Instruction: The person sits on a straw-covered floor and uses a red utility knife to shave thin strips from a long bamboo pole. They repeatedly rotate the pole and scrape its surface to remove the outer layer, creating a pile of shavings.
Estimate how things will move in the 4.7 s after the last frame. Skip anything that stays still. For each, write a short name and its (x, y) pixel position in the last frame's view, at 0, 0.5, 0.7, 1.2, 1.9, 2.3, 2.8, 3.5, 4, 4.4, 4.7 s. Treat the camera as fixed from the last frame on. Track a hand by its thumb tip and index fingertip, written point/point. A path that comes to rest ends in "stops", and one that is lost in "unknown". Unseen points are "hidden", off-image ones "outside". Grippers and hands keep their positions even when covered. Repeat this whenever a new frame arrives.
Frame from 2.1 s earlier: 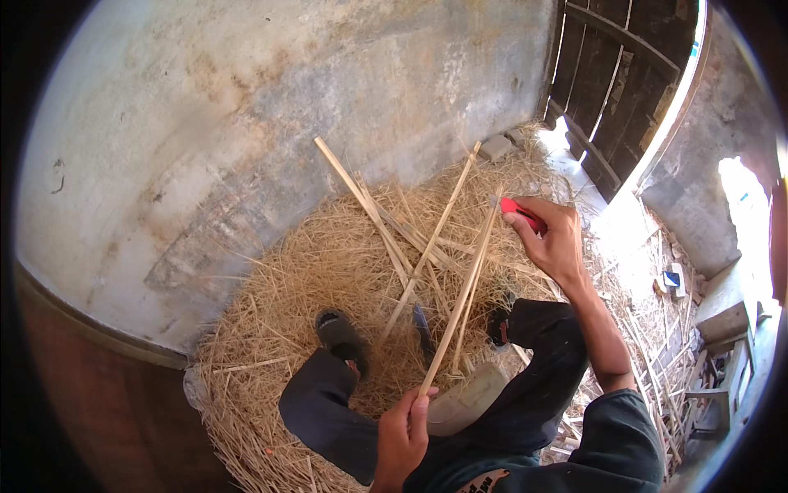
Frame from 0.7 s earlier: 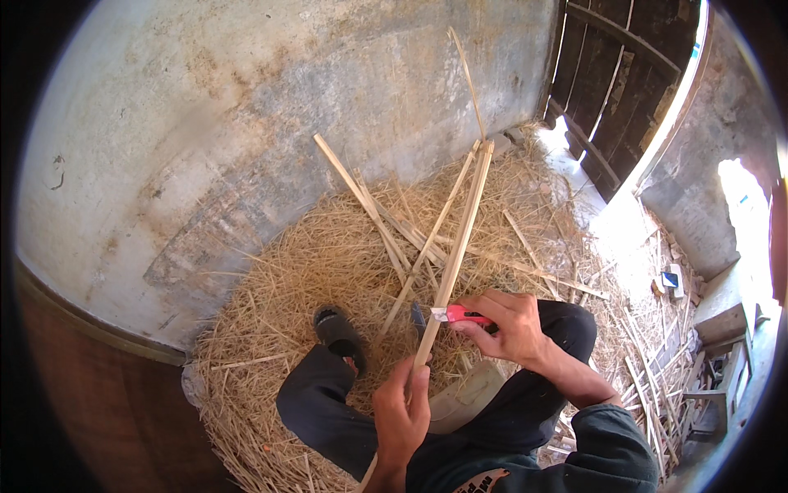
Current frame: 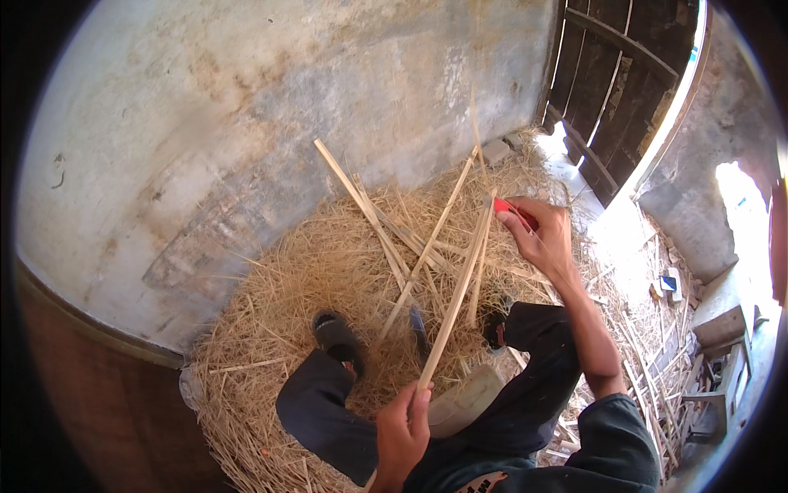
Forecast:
long split bamboo strip: (446, 330) (440, 324) (423, 321) (401, 324) (410, 329) (392, 340) (379, 331) (437, 307) (407, 287) (429, 279) (421, 282)
red utility knife: (511, 212) (510, 230) (503, 228) (523, 213) (487, 213) (488, 227) (506, 199) (506, 223) (460, 287) (443, 305) (440, 300)
left hand: (424, 390)/(425, 384) (420, 384)/(418, 378) (408, 376)/(400, 371) (388, 375)/(378, 369) (396, 378)/(387, 373) (367, 386)/(364, 380) (354, 389)/(353, 384) (404, 376)/(417, 378) (389, 359)/(397, 376) (409, 357)/(405, 369) (406, 356)/(402, 368)
right hand: (493, 224)/(498, 212) (512, 205)/(494, 227) (496, 230)/(485, 238) (513, 203)/(509, 182) (469, 219)/(473, 233) (470, 234)/(472, 248) (491, 201)/(493, 189) (472, 224)/(461, 224) (451, 302)/(450, 279) (438, 323)/(437, 295) (438, 314)/(437, 292)

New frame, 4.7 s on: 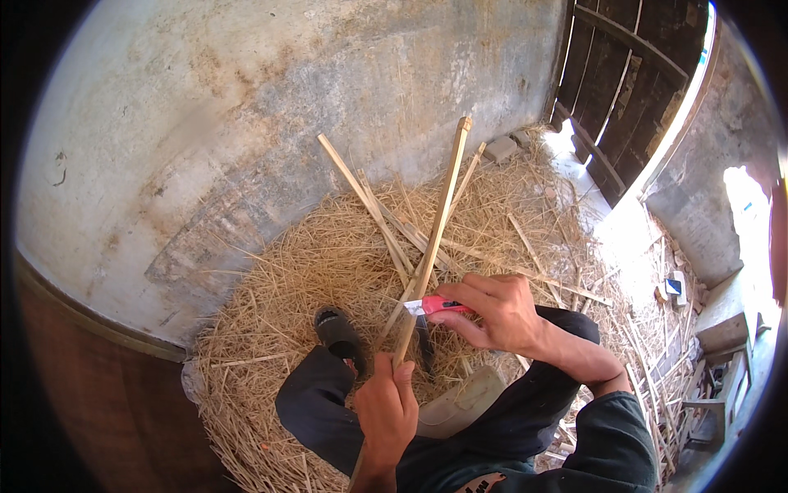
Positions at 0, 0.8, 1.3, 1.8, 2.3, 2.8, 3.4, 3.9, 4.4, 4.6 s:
long split bamboo strip: (422, 283) (432, 323) (430, 321) (429, 293) (424, 286) (422, 295) (436, 317) (419, 289) (431, 323) (432, 321)
red utility knife: (441, 304) (502, 207) (498, 212) (458, 302) (448, 306) (458, 277) (496, 220) (439, 305) (488, 213) (486, 221)
left hand: (405, 359)/(401, 370) (409, 387)/(402, 394) (401, 384)/(411, 385) (405, 368)/(406, 362) (405, 368)/(407, 371) (402, 373)/(407, 381) (399, 382)/(418, 398) (392, 363)/(410, 382) (403, 387)/(415, 404) (398, 388)/(415, 408)
right hand: (438, 319)/(437, 296) (494, 209)/(502, 201) (499, 205)/(483, 218) (450, 316)/(451, 295) (442, 321)/(444, 298) (455, 278)/(456, 260) (493, 206)/(480, 223) (434, 317)/(435, 295) (479, 214)/(482, 205) (489, 206)/(473, 235)

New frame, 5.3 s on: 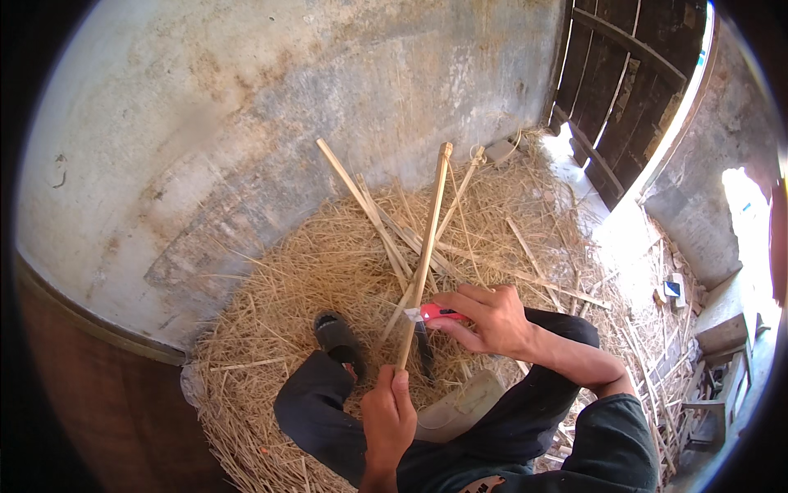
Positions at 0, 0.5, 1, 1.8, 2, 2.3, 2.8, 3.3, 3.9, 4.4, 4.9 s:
long split bamboo strip: (417, 293) (413, 297) (427, 326) (441, 325) (443, 321) (441, 321) (436, 301) (429, 295) (439, 322) (428, 318) (421, 301)
red utility knife: (438, 313) (439, 295) (472, 217) (505, 235) (504, 236) (504, 239) (472, 278) (447, 308) (494, 218) (472, 273) (444, 308)
left hand: (402, 371)/(405, 382) (399, 372)/(400, 383) (404, 392)/(408, 404) (401, 377)/(426, 406) (404, 377)/(429, 401) (407, 361)/(441, 363) (416, 349)/(432, 339) (413, 353)/(418, 333) (418, 368)/(421, 350) (415, 367)/(414, 351) (412, 359)/(406, 346)
right hand: (434, 326)/(438, 305) (433, 308)/(431, 290) (467, 218)/(467, 218) (484, 235)/(475, 237) (483, 237)/(479, 247) (475, 240)/(478, 241) (465, 290)/(463, 270) (444, 323)/(448, 299) (479, 234)/(483, 219) (462, 284)/(461, 265) (443, 321)/(445, 297)

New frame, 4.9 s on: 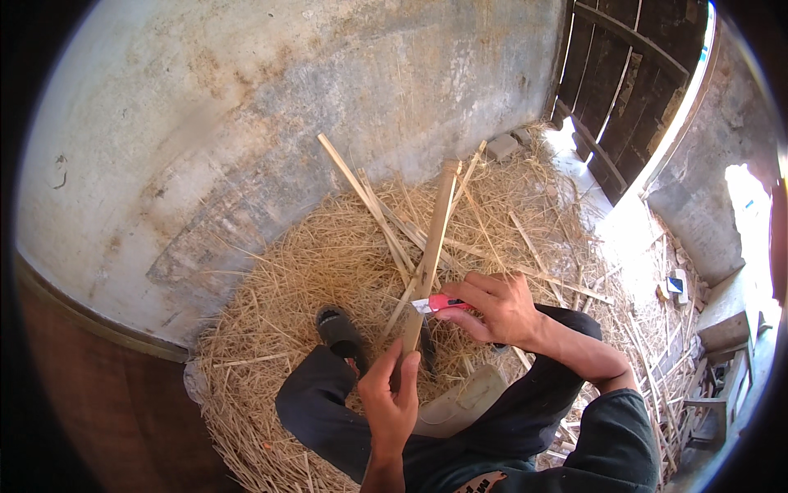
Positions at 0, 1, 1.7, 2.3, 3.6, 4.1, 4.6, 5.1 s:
long split bamboo strip: (422, 296) (432, 316) (431, 315) (425, 323) (429, 328) (419, 322) (418, 301) (418, 306)
red utility knife: (446, 303) (471, 262) (471, 250) (477, 247) (483, 229) (485, 249) (443, 311) (451, 284)
left hand: (413, 354)/(407, 342) (412, 360)/(434, 352) (412, 365)/(421, 348) (402, 367)/(428, 368) (405, 375)/(426, 394) (409, 366)/(413, 385) (408, 358)/(412, 372) (411, 365)/(412, 382)
right hand: (444, 316)/(446, 292) (462, 269)/(458, 261) (463, 258)/(465, 246) (471, 252)/(471, 250) (475, 236)/(480, 224) (470, 257)/(469, 247) (437, 326)/(443, 304) (450, 286)/(456, 265)

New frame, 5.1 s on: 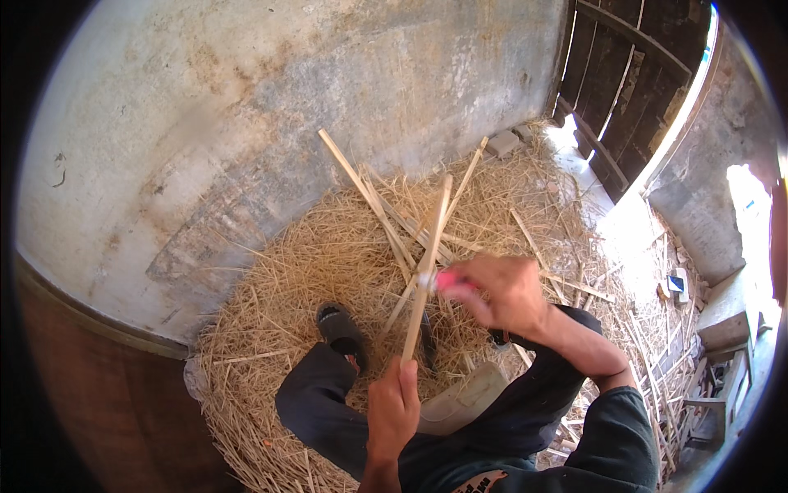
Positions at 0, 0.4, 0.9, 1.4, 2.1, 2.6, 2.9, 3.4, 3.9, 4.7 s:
long split bamboo strip: (419, 303) (428, 325) (422, 301) (435, 322) (419, 307) (422, 319) (425, 332) (423, 320) (430, 325) (338, 324)
red utility knife: (452, 281) (490, 233) (448, 309) (493, 225) (444, 311) (463, 267) (480, 243) (446, 315) (482, 229) (468, 276)
left hand: (411, 363)/(412, 380) (416, 374)/(414, 386) (418, 359)/(409, 378) (427, 377)/(417, 392) (410, 365)/(412, 376) (413, 371)/(414, 384) (412, 384)/(415, 404) (406, 368)/(411, 397) (411, 374)/(414, 404) (327, 375)/(345, 401)
right hand: (451, 283)/(457, 262) (481, 241)/(479, 233) (445, 326)/(450, 295) (481, 237)/(486, 224) (439, 326)/(444, 304) (455, 282)/(458, 262) (474, 245)/(474, 241) (443, 325)/(445, 303) (471, 245)/(476, 234) (463, 275)/(470, 270)

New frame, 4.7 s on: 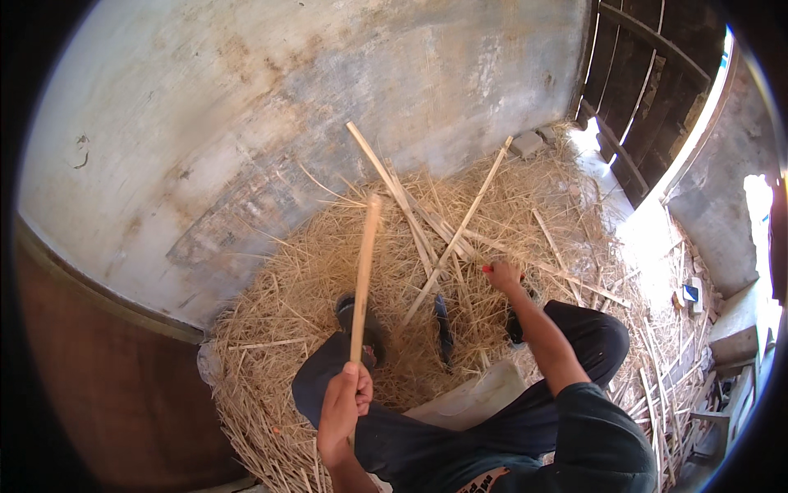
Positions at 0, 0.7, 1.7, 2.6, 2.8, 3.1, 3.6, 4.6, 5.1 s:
long split bamboo strip: (359, 313) (352, 297) (388, 301) (386, 300) (377, 305) (382, 304) (350, 300) (397, 301) (403, 300)
red utility knife: (489, 269) (487, 310) stops
large black knife: (443, 330) (438, 327) (436, 324) (443, 327) (438, 328) (438, 322) (410, 282) (416, 262) (414, 213)
left hand: (346, 362)/(362, 389) (346, 345)/(356, 371) (389, 342)/(379, 359) (385, 345)/(378, 365) (381, 346)/(378, 366) (382, 347)/(377, 364) (356, 341)/(354, 361) (395, 346)/(388, 362) (405, 347)/(399, 356)
right hand: (481, 274)/(488, 269) (444, 354)/(453, 348) (441, 359)/(441, 356) (433, 357)/(437, 356) (428, 356)/(434, 352) (433, 349)/(449, 335) (449, 314)/(458, 287) (472, 275)/(476, 246) (478, 235)/(477, 225)

